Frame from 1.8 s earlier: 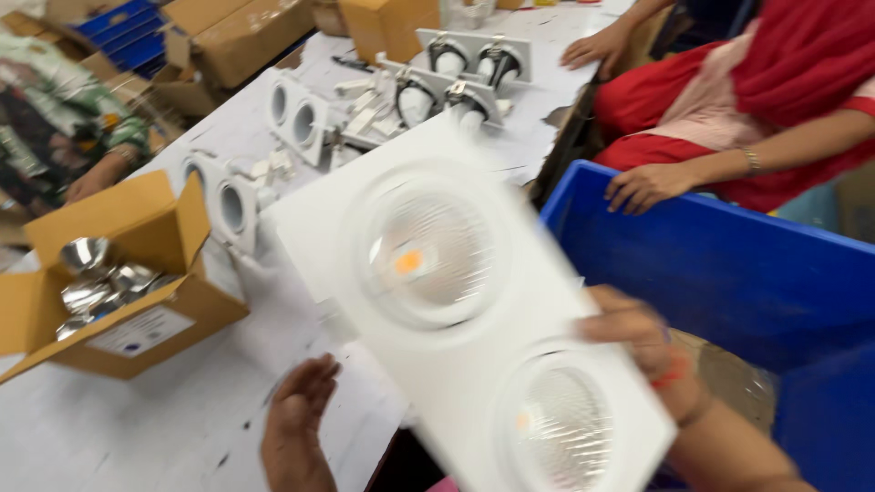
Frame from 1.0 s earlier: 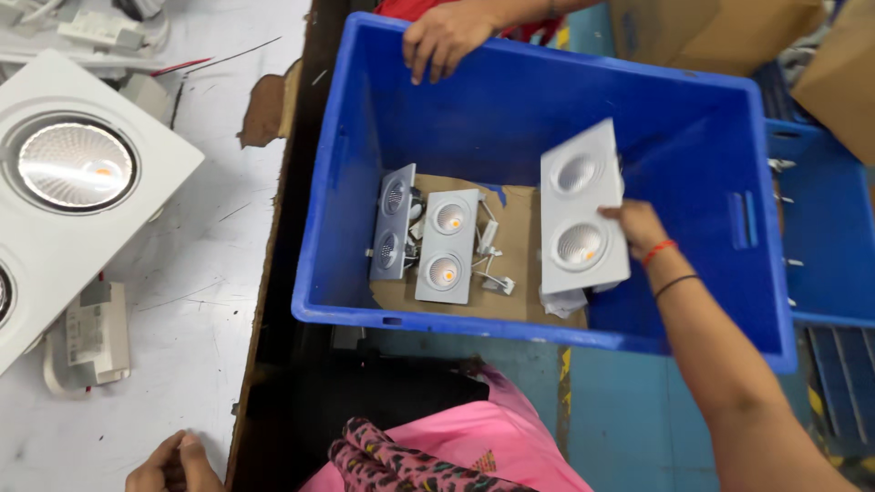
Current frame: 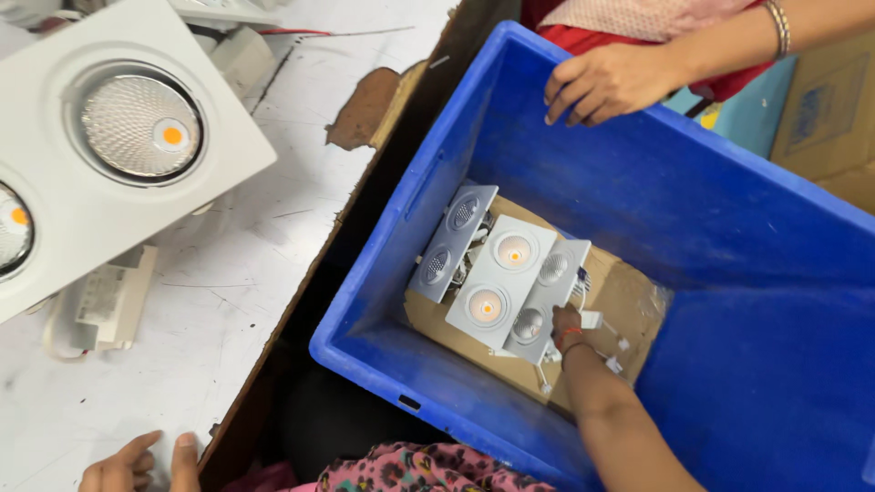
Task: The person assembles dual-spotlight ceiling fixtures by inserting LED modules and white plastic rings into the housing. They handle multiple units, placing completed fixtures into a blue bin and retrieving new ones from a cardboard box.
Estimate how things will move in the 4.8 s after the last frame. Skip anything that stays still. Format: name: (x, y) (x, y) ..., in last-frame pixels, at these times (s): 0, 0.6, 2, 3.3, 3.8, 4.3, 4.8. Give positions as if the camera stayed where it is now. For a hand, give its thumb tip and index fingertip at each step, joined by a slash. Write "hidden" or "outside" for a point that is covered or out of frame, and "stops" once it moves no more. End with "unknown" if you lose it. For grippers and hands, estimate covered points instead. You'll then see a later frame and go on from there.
white dual-spotlight fixture: (545, 301) (546, 318) hidden hidden hidden hidden outside
white dual-spotlight fixture: (85, 164) (85, 164) outside outside outside stops
left hand: (189, 446)/(156, 452) (209, 432)/(188, 434) outside outside outside outside outside
right hand: (543, 302)/(545, 298) (531, 252)/(541, 259) (52, 457)/(40, 394) (168, 430)/(144, 406) (164, 432)/(146, 406) (161, 435)/(144, 416) outside

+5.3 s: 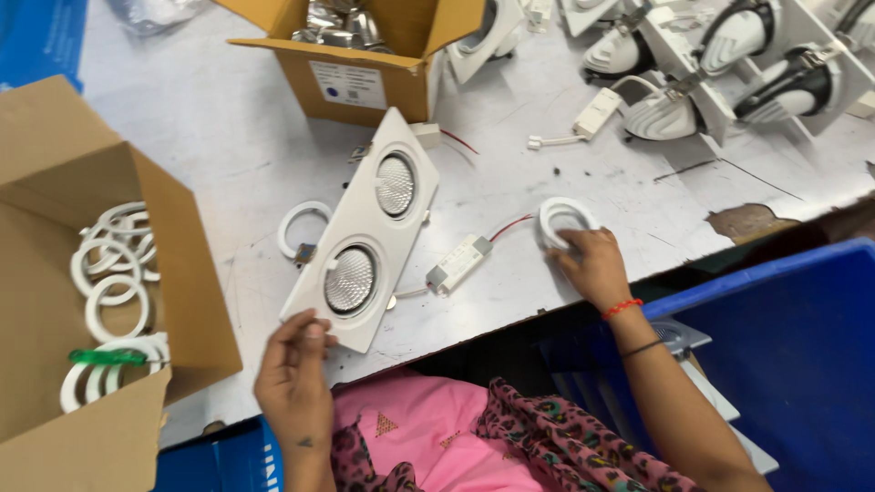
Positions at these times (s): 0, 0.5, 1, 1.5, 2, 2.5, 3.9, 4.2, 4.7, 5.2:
bunch of white plastic rings: (115, 260) (115, 260) (115, 260) (132, 249) (145, 244) (155, 232) (677, 36) (772, 19) (830, 37) hidden
left hand: (317, 330)/(315, 314) outside (126, 295)/(98, 267) (184, 269)/(159, 225) (193, 250)/(157, 229) (185, 237)/(185, 227) (678, 26)/(685, 10) (757, 33)/(763, 27) (819, 35)/(809, 43) (704, 34)/outside
right hand: (551, 249)/(562, 233) (516, 283)/(519, 262) (515, 275)/(517, 260) (525, 283)/(529, 278) (520, 283)/(526, 282) (520, 284)/(525, 283) (496, 295)/(509, 297) (496, 298)/(510, 300) (502, 297)/(516, 299) (507, 295)/(518, 296)

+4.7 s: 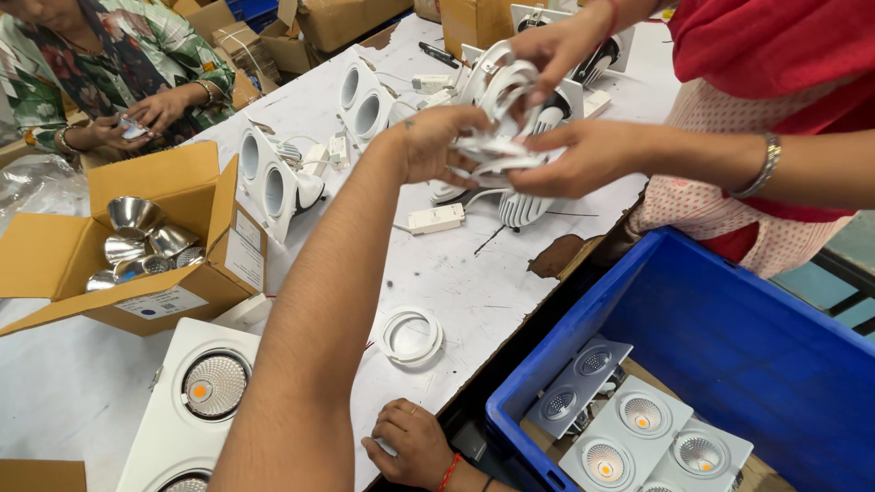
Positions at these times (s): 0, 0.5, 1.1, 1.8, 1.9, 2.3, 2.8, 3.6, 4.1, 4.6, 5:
white dual-spotlight fixture: (195, 430) (195, 430) (207, 450) outside outside outside outside outside (206, 487) (210, 479) (198, 477)
white plastic ring: (410, 335) (410, 335) (416, 327) (341, 404) (294, 472) outside outside outside outside outside outside
left hand: (485, 128)/(493, 128) (351, 192)/(372, 148) (190, 459)/(179, 433) outside outside outside outside outside outside outside/(214, 486) outside/(205, 483)
right hand: (367, 441)/(380, 438) (369, 438)/(378, 434) (427, 356)/(425, 338) (365, 425)/(360, 409) outside/(316, 487) outside outside outside (240, 491)/(196, 435) (277, 442)/(246, 370) (256, 463)/(215, 407)

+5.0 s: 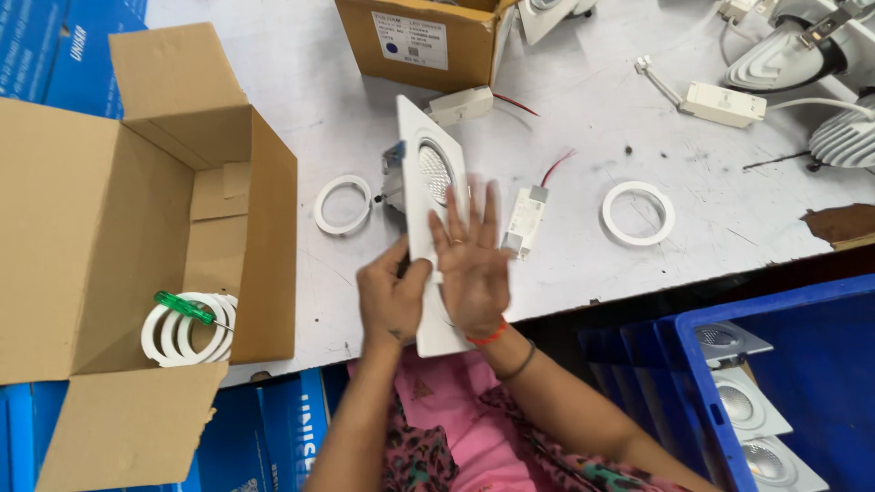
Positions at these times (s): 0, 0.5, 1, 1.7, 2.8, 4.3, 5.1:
white dual-spotlight fixture: (435, 221) (440, 240) (438, 258) (450, 322) (476, 285) (485, 280) (485, 281)
white plastic ring: (445, 288) (428, 293) (420, 309) (443, 381) (465, 332) (476, 334) (480, 336)
white plastic ring: (637, 213) (631, 218) (637, 239) (465, 254) (496, 211) stops
left hand: (425, 260)/(428, 231) (412, 256)/(400, 202) (456, 152)/(448, 147) (421, 212)/(433, 210) (472, 169)/(478, 166) (476, 175)/(489, 172) (473, 182)/(486, 179)
right hand: (530, 237)/(483, 169) (610, 224)/(619, 200) (631, 257)/(631, 242) (508, 256)/(499, 261) (513, 256)/(500, 230) (515, 250)/(508, 227) (576, 166)/(557, 98)

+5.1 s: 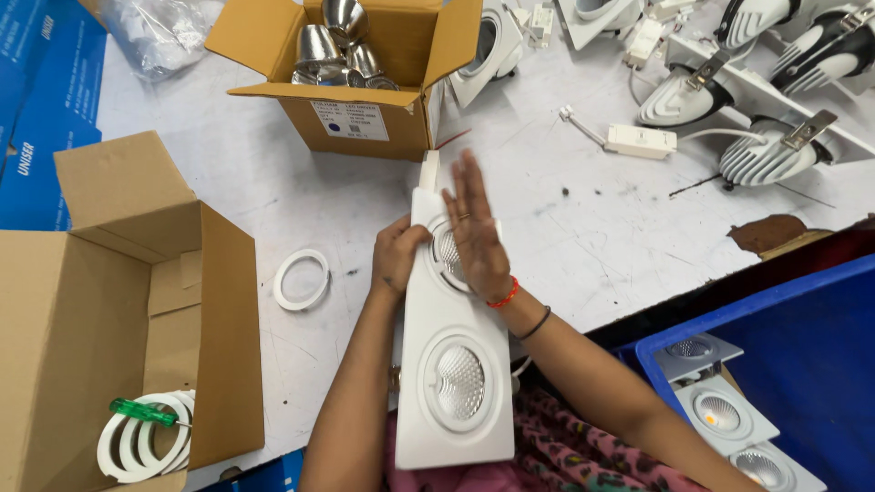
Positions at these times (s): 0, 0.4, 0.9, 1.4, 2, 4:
white dual-spotlight fixture: (455, 325) (450, 326) (457, 324) (466, 327) (469, 330) outside
white plastic ring: (458, 381) (452, 386) (464, 385) (474, 382) (481, 382) hidden
left hand: (428, 233)/(441, 227) (424, 237)/(436, 232) (427, 236)/(429, 235) (439, 234)/(438, 234) (441, 239)/(416, 231) (483, 204)/(480, 216)
right hand: (512, 214)/(487, 152) (515, 232)/(486, 160) (509, 192)/(467, 140) (638, 221)/(595, 150) (531, 320)/(528, 296) outside

